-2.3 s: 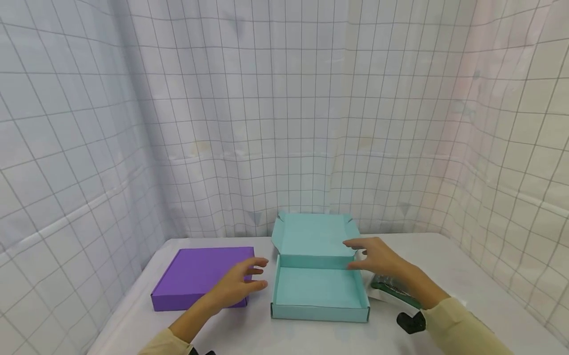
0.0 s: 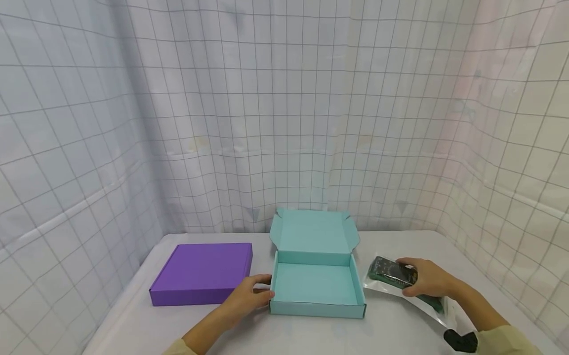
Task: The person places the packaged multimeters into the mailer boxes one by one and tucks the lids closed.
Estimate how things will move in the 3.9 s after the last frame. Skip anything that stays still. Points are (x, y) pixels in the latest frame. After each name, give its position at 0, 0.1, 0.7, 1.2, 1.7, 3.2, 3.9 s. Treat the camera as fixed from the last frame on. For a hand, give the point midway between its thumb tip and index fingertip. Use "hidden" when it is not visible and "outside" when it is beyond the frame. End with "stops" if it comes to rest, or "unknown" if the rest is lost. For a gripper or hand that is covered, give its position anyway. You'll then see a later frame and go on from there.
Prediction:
green multimeter in plastic bag: (405, 281) (405, 278) (398, 268) (376, 260) (357, 257) (314, 269) (314, 276)
right hand: (389, 277) (388, 275) (381, 265) (359, 256) (340, 254) (297, 266) (298, 272)

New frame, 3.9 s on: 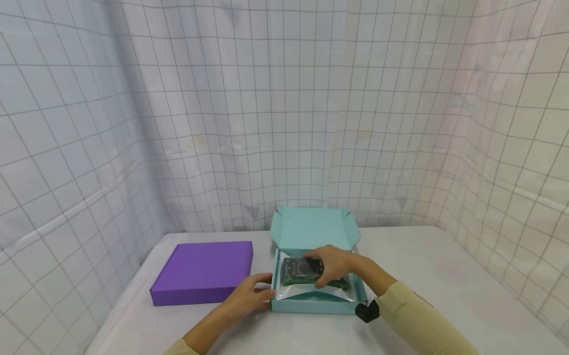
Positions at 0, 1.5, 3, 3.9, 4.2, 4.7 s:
teal mailer box: (317, 278) (317, 278) (316, 266) (316, 262) (316, 260) (315, 257)
left hand: (267, 284) (267, 277) (267, 229) (271, 226) stops
right hand: (299, 270) (303, 269) (348, 223) (338, 226) stops

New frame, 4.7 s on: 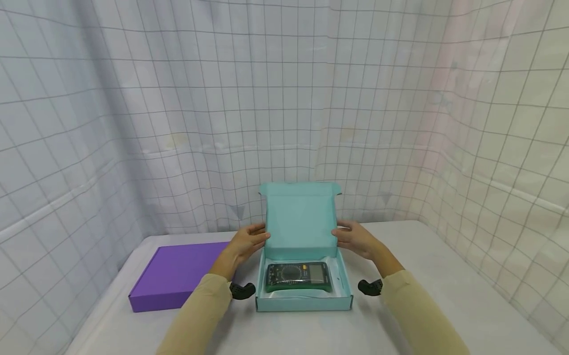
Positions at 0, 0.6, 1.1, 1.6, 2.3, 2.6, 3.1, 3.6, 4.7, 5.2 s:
teal mailer box: (302, 256) (302, 255) (303, 255) (303, 255) (303, 257) (303, 259) (303, 260) (304, 260) (303, 262) (303, 268)
left hand: (258, 230) (258, 232) (258, 234) (258, 238) (259, 243) (259, 243) (254, 246) (241, 231) (249, 235) (247, 240)
right hand: (324, 226) (323, 228) (325, 230) (325, 233) (325, 239) (326, 243) (327, 248) (342, 231) (340, 237) (344, 243)

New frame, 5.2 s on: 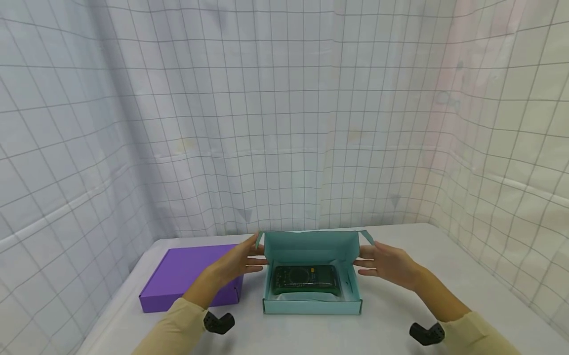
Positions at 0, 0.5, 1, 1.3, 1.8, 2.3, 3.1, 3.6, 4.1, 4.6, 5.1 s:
teal mailer box: (312, 270) (312, 278) (312, 279) (312, 279) (312, 280) (312, 281) (312, 286) stops
left hand: (256, 242) (258, 247) (259, 255) (259, 258) (259, 262) (260, 269) (262, 278) (260, 282) (255, 305) (254, 307) (254, 312)
right hand: (352, 245) (344, 253) (344, 259) (344, 258) (345, 262) (344, 268) (339, 281) (318, 294) stops

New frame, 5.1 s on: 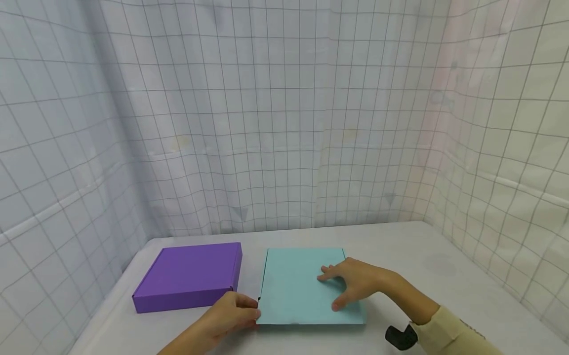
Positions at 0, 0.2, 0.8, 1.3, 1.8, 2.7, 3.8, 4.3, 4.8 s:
left hand: (250, 311) (251, 310) (251, 307) (260, 288) (267, 296) (267, 296) (254, 302) stops
right hand: (315, 293) (315, 293) (318, 282) (340, 284) (348, 306) stops

